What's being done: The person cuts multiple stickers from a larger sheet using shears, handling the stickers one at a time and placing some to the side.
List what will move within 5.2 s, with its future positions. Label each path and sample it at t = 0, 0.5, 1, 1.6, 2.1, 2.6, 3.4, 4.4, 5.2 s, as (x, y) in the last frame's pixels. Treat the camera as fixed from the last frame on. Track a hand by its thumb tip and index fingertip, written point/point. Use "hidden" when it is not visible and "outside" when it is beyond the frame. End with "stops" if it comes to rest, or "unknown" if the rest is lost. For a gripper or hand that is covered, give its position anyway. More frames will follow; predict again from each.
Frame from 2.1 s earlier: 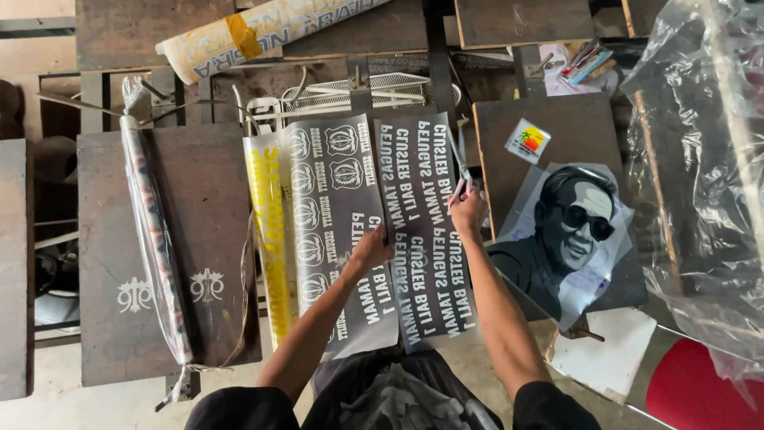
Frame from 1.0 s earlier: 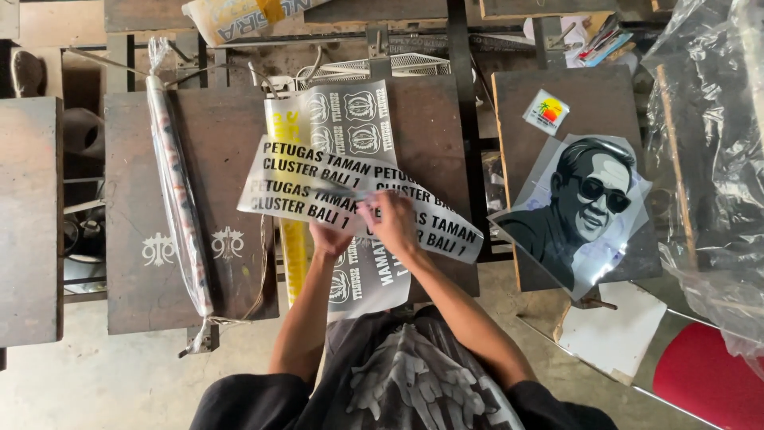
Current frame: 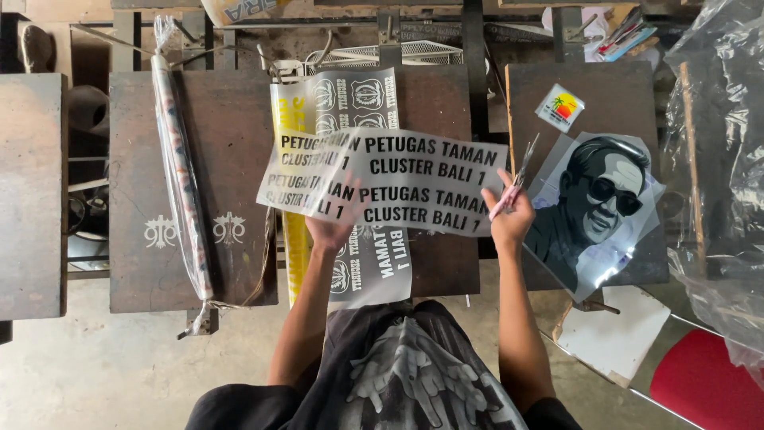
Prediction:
pink-handled scissors: (514, 184) (503, 158) (443, 232) (407, 251) (405, 248) (407, 246) stops
clear black-lettered sticker film: (382, 182) (385, 180) (387, 179) (394, 175) stops
left hand: (304, 185)/(334, 166) (360, 205)/(352, 211) (377, 208)/(369, 215) (384, 209)/(371, 212) (389, 209)/(384, 215) (388, 208)/(384, 215) (388, 207)/(383, 213) (398, 213)/(386, 219) (396, 214)/(386, 218)
right hand: (483, 193)/(502, 173) (490, 169)/(501, 170) (424, 240)/(438, 257) (392, 252)/(403, 273) (388, 248)/(401, 266) (390, 246)/(402, 265) (389, 253)/(403, 269) (393, 243)/(407, 260) (391, 244)/(404, 261)

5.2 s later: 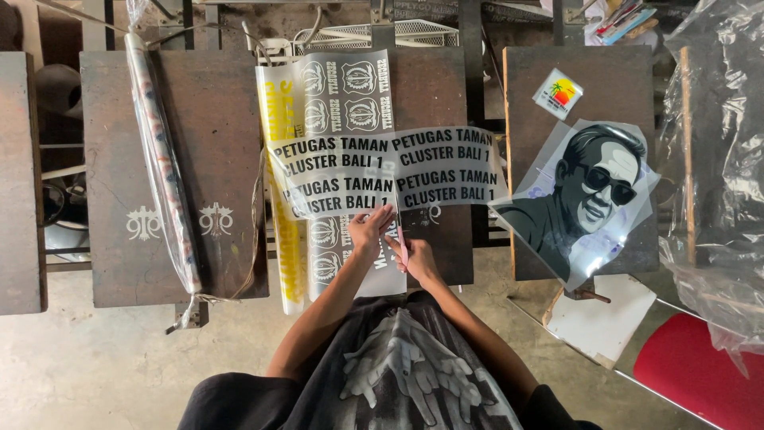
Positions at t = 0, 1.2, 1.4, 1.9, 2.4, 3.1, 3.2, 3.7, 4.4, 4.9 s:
pink-handled scissors: (400, 235) (398, 217) (399, 212) (400, 210) (399, 208) (401, 205) (401, 205) (406, 200) (399, 198) (380, 198)
clear black-lettered sticker film: (388, 171) (390, 172) (392, 176) (393, 178) (393, 177) (396, 178) (396, 177) (401, 179) (392, 179) (373, 179)
left hand: (389, 206)/(379, 210) (388, 206)/(375, 210) (389, 209)/(379, 214) (390, 207)/(381, 212) (390, 209)/(382, 213) (392, 211)/(383, 213) (391, 211)/(382, 213) (397, 214)/(387, 213) (389, 212)/(377, 214) (374, 215)/(334, 214)
right hand: (383, 238)/(397, 255) (380, 218)/(393, 236) (382, 212)/(391, 228) (384, 207)/(393, 228) (381, 208)/(393, 229) (385, 207)/(398, 227) (385, 206)/(397, 227) (389, 198)/(394, 217) (382, 199)/(388, 217) (364, 202)/(373, 222)

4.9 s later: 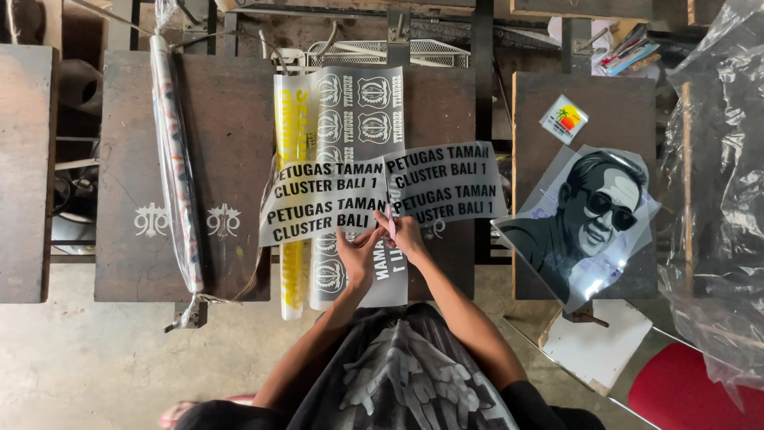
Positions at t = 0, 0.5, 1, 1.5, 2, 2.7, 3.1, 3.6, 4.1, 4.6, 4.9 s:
pink-handled scissors: (389, 210) (390, 211) (389, 211) (388, 206) (387, 205) (406, 191) (448, 184) (444, 170) (455, 152) (436, 224) (442, 207)
clear black-lettered sticker film: (383, 191) (385, 193) (383, 192) (382, 191) (380, 193) (355, 195) (387, 205) (396, 210) (387, 201) (394, 196) (394, 192)
left hand: (383, 226)/(343, 223) (385, 227)/(337, 222) (385, 227)/(335, 223) (386, 229)/(335, 226) (383, 231)/(333, 221) (399, 239)/(390, 234) (354, 254)/(317, 200) (314, 208)/(340, 204) (357, 232)/(347, 226) (376, 232)/(365, 223) (382, 237)/(365, 234)
right hand: (374, 213)/(381, 233) (374, 216)/(383, 235) (372, 214)/(382, 235) (369, 212)/(382, 234) (369, 209)/(385, 232) (382, 207)/(389, 203) (432, 204)/(436, 195) (436, 189)/(441, 182) (433, 175)/(457, 182) (413, 241)/(431, 249) (428, 225)/(439, 224)

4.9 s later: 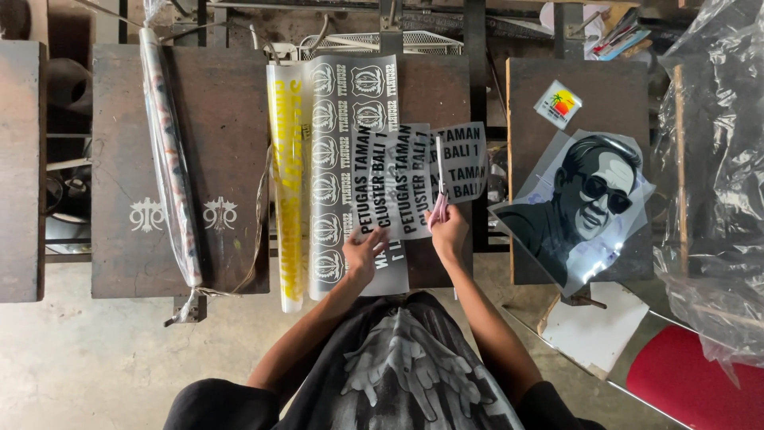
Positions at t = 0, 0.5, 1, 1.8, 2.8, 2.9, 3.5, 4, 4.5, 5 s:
pink-handled scissors: (441, 195) (459, 212) (424, 258) (408, 258) (408, 257) (409, 254) (407, 251) (405, 246) (408, 238) (412, 239)
clear black-lettered sticker film: (392, 180) (396, 169) (392, 163) (394, 172) (400, 181) (401, 180) (399, 186) (396, 185) (401, 187) (384, 188)
left hand: (381, 226)/(364, 224) (386, 213)/(382, 211) (391, 208)/(390, 212) (388, 220)/(388, 224) (398, 223)/(392, 227) (399, 224)/(394, 229) (401, 229)/(394, 232) (399, 230)/(393, 235) (400, 230)/(397, 237) (348, 189)/(369, 210)
right hand: (426, 213)/(438, 211) (436, 226)/(451, 228) (417, 261)/(420, 287) (395, 259)/(407, 279) (394, 259)/(406, 279) (394, 254)/(406, 276) (391, 253)/(404, 272) (390, 250)/(403, 267) (392, 234)/(404, 258) (395, 243)/(410, 258)

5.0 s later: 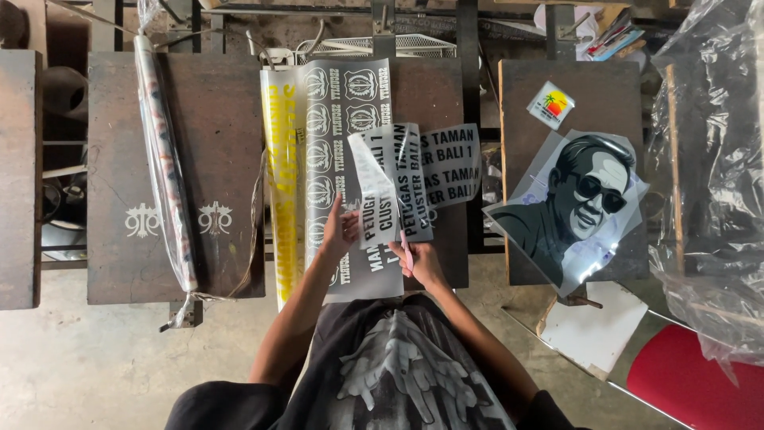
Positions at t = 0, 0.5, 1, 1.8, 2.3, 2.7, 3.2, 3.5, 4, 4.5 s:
clear black-lettered sticker film: (375, 191) (375, 195) (373, 201) (376, 215) (375, 214) (375, 215) (374, 215) (376, 218) (364, 218) (364, 219)
left hand: (339, 193)/(361, 214) (383, 204)/(370, 204) (379, 210)/(368, 208) (390, 220)/(377, 217) (380, 220)/(368, 215) (383, 220)/(370, 214) (379, 221)/(367, 216) (382, 222)/(369, 218) (372, 219)/(363, 216) (368, 218)/(356, 207)
right hand: (387, 245)/(402, 260) (387, 249)/(400, 264) (388, 256)/(397, 262) (395, 236)/(399, 254) (397, 241)/(396, 253) (390, 236)/(390, 253) (385, 234)/(383, 253) (385, 242)/(387, 256) stops

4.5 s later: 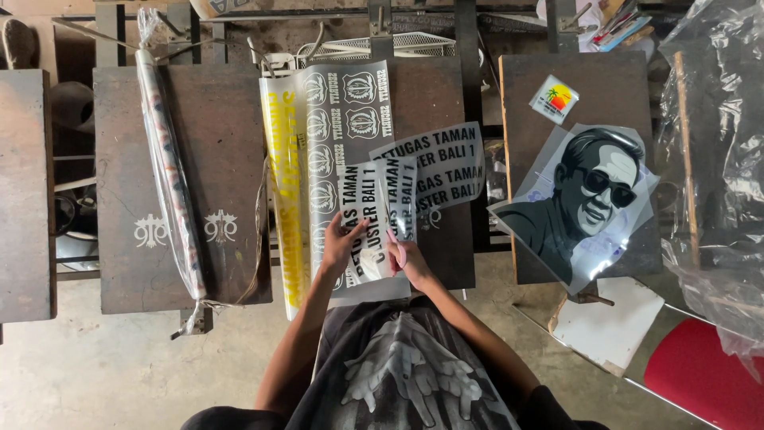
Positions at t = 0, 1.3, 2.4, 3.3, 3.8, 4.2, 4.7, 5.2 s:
pink-handled scissors: (395, 245) (390, 240) (387, 236) (370, 225) (376, 222) (416, 214) (411, 223) (405, 225)
clear black-lettered sticker film: (366, 221) (370, 228) (366, 232) (352, 238) (342, 234) (389, 220) stops
left hand: (370, 220)/(358, 209) (377, 233)/(364, 221) (373, 237)/(358, 218) (358, 244)/(342, 228) (342, 231)/(308, 212) (394, 227)/(364, 209) (392, 242)/(373, 224) (392, 229)/(367, 221)
right hand: (384, 244)/(387, 261) (384, 243)/(392, 255) (375, 239)/(376, 253) (359, 239)/(374, 253) (362, 222)/(373, 247) (406, 232)/(412, 228) (402, 237)/(416, 234) (397, 243)/(407, 246)

